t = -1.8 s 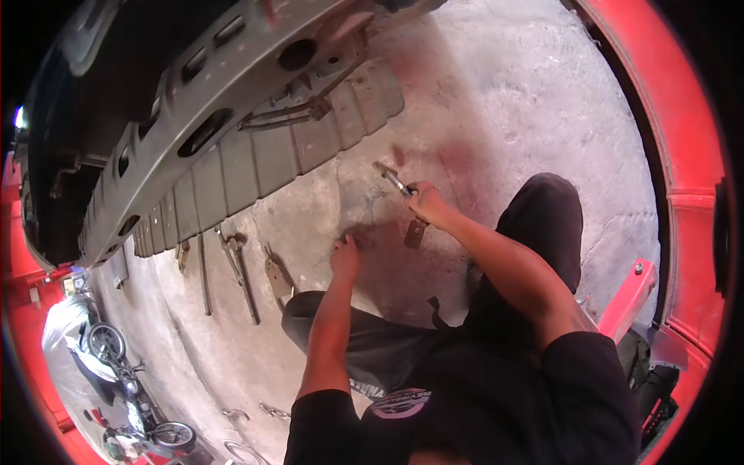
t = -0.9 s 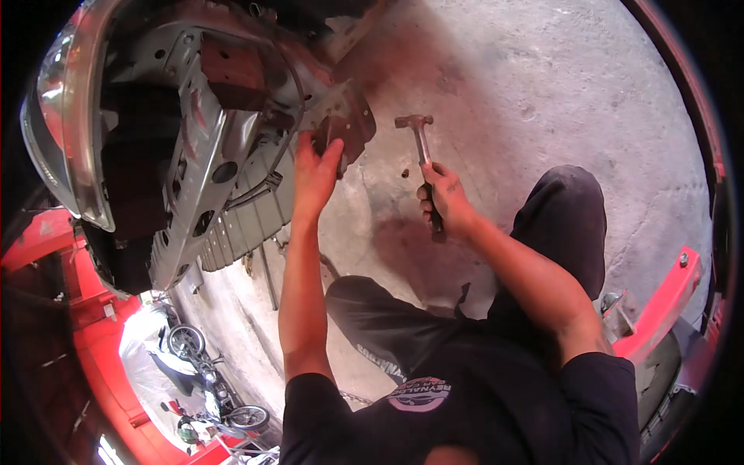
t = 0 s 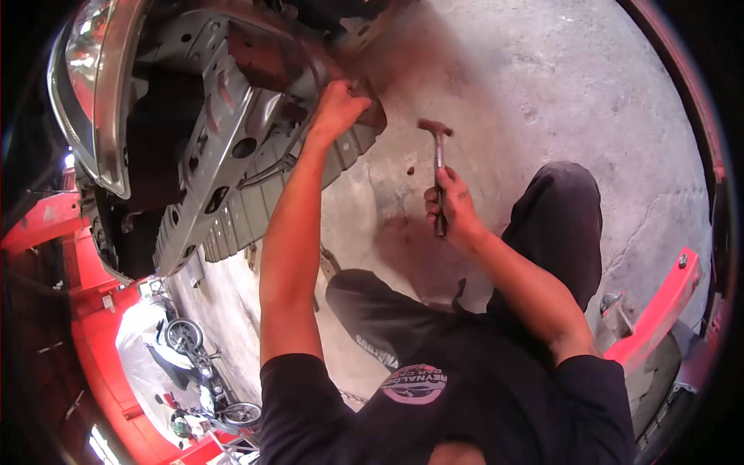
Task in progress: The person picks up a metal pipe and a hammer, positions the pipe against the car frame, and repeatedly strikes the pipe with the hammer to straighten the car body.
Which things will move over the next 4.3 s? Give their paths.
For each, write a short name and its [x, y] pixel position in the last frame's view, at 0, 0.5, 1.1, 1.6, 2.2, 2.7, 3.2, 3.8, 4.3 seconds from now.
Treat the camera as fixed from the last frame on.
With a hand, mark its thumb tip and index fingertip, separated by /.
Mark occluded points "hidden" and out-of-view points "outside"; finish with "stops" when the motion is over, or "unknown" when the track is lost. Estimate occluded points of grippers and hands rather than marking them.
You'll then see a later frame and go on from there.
small hammer with metal handle: [439, 163] [460, 172] [452, 185] [397, 253] [378, 265] stops
rectangular steel block: [364, 102] [362, 97] [363, 172] [368, 263] [350, 276] stops
small rusty metal plate: [440, 228] [440, 228] [440, 228] [440, 228] [440, 228] [445, 207] [422, 259] [356, 381] [591, 363]
left hand: [368, 102]/[356, 96] [362, 100]/[357, 91] [358, 167]/[350, 163] [363, 261]/[360, 260] [377, 252]/[372, 241] [374, 243]/[372, 232] [362, 259]/[358, 249] [347, 453]/[354, 438] outside
right hand: [438, 168]/[433, 173] [454, 168]/[449, 173] [437, 189]/[439, 185] [414, 266]/[403, 258] [422, 174]/[422, 163] [448, 223]/[446, 202] [408, 264]/[400, 247] [354, 392]/[362, 378] [584, 390]/[588, 357]

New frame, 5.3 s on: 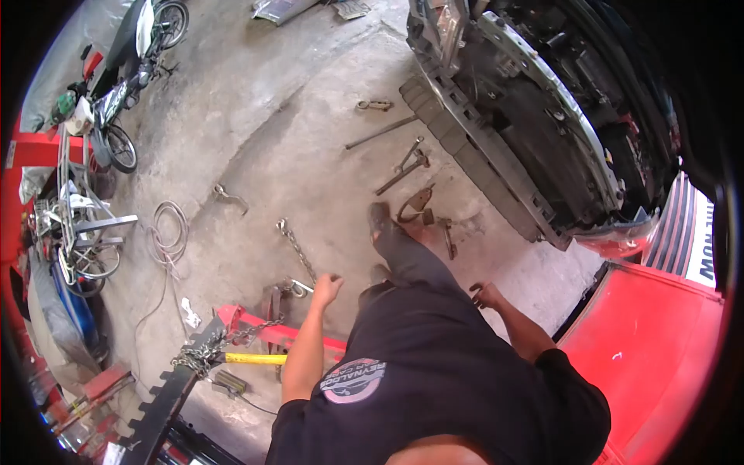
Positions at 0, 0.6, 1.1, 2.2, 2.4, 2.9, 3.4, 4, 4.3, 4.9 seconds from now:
small rusty metal plate: [477, 295] [421, 165] hidden hidden hidden hidden hidden hidden hidden hidden
long bent metal pipe bar: [381, 131] [381, 131] [381, 131] [381, 131] [381, 131] [381, 131] [381, 131] [386, 133] [386, 130] [342, 81]
left hand: [342, 280]/[338, 279] [299, 286]/[297, 286] [225, 193]/[227, 198] [233, 46]/[232, 51] [259, 14]/[258, 18] [280, 1]/[279, 4] [288, 4]/[288, 5] outside outside outside
right hand: [476, 297]/[469, 288] [430, 167]/[417, 164] [377, 185]/[373, 183] [289, 55]/[291, 56] [277, 38]/[278, 40] [258, 17]/[259, 19] [270, 28]/[271, 28] [357, 144]/[365, 150] [354, 138]/[359, 142] [328, 76]/[325, 78]

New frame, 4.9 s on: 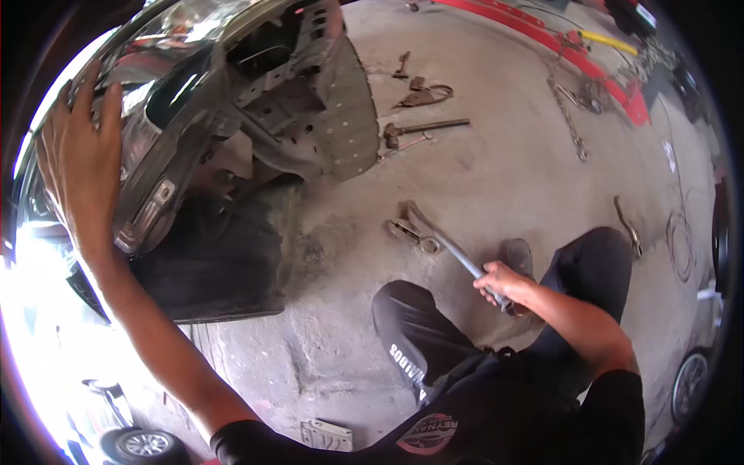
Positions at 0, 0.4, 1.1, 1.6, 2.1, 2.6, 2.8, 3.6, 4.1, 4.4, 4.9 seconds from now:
long bent metal pipe bar: [457, 252] [461, 186] [443, 164] [452, 162] [426, 171] [418, 188] [415, 176] [424, 140] [418, 168] [412, 170] [389, 155]
left hand: [112, 88]/[89, 64] [112, 85]/[92, 66] [340, 84]/[317, 69] [325, 94]/[302, 76] [324, 51]/[305, 48] [320, 53]/[300, 56] [318, 54]/[297, 57] [302, 57]/[295, 56] [415, 185]/[411, 174] [425, 201]/[422, 184] [401, 195]/[381, 169]
right hand: [475, 285]/[482, 284] [469, 214]/[473, 211] [448, 190]/[443, 174] [464, 179]/[456, 167] [446, 195]/[436, 180] [446, 218]/[438, 210] [442, 203]/[439, 187] [449, 177]/[439, 166] [471, 242]/[477, 241] [466, 261]/[474, 259] [441, 247]/[449, 243]

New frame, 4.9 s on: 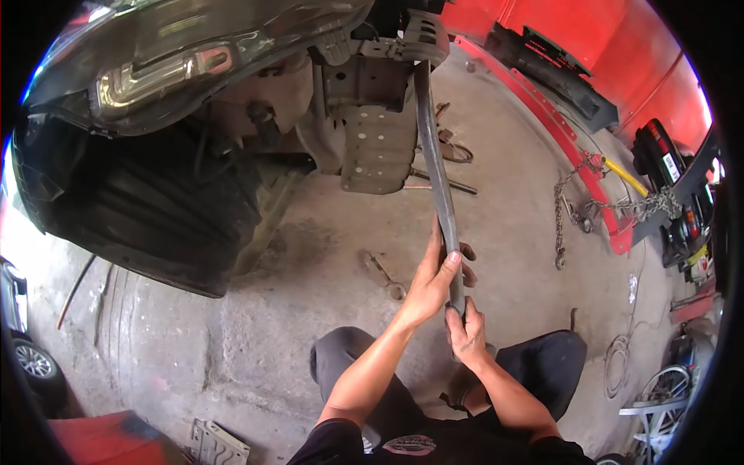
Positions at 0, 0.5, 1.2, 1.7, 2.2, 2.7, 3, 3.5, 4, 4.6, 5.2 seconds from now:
long bent metal pipe bar: [442, 198] [416, 232] [341, 190] [336, 202] [401, 221] [413, 224] [417, 225] [414, 221] [414, 220] [429, 234] [419, 246]
large ball-peen hammer with dark handle: [452, 184] [452, 184] [434, 178] [425, 195] [493, 233] [590, 199] [499, 182] [612, 154] [530, 162] [514, 166] [496, 164]
silver combination wrench: [418, 187] [418, 187] [418, 187] [400, 194] [431, 201] stops
left hand: [459, 251]/[440, 211] [421, 276]/[429, 266] [402, 278]/[396, 287] [413, 293]/[412, 302] [416, 284]/[421, 298] [419, 276]/[428, 283] [422, 275]/[430, 288] [425, 276]/[426, 290] [418, 278]/[421, 292] [440, 280]/[440, 298] [430, 281]/[426, 294]
right hand: [448, 310]/[452, 309] [414, 328]/[417, 321] [448, 197]/[444, 180] [436, 205]/[437, 197] [495, 244]/[497, 249] [572, 249]/[569, 230] [515, 219]/[523, 210] [613, 209]/[604, 190] [541, 206]/[542, 209] [529, 211]/[531, 210] [513, 209]/[514, 206]

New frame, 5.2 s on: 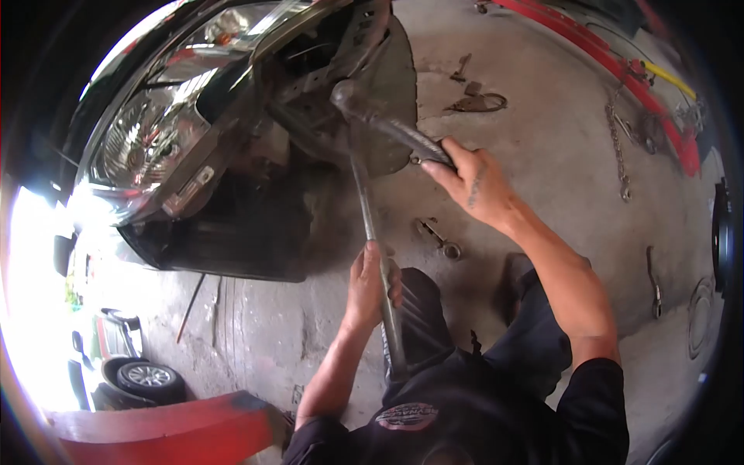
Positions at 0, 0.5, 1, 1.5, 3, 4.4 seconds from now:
long bent metal pipe bar: [367, 219] [347, 220] [354, 229] [324, 212] [311, 212] [308, 223]
large ball-peen hammer with dark handle: [407, 136] [445, 133] [460, 137] [451, 144] [461, 158] [503, 278]
left hand: [374, 243]/[390, 252] [372, 287]/[362, 264] [382, 280]/[372, 265] [333, 278]/[325, 260] [317, 273]/[296, 247] [315, 267]/[293, 236]
right hand: [432, 169]/[446, 162] [459, 158]/[471, 158] [463, 151]/[474, 162] [463, 164]/[473, 171] [460, 168]/[468, 174] [501, 284]/[504, 277]

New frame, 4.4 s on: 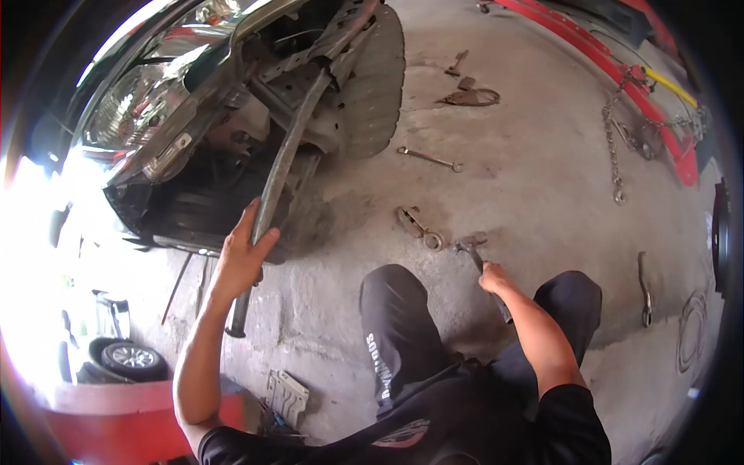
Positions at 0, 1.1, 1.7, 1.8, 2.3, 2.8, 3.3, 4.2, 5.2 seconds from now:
long bent metal pipe bar: [273, 189] [267, 164] [262, 160] [258, 161] [265, 155] [271, 151] [267, 155] [269, 148] [260, 156]
left hand: [276, 233]/[260, 203] [250, 230]/[237, 217] [241, 228]/[227, 209] [238, 226]/[223, 207] [243, 223]/[233, 207] [250, 219]/[238, 196] [247, 223]/[236, 199] [246, 226]/[238, 205] [234, 231]/[223, 208]
right hand: [482, 277]/[486, 270] [480, 259]/[482, 252] [476, 266]/[478, 260] [475, 265]/[477, 259] [479, 258]/[479, 251] stops

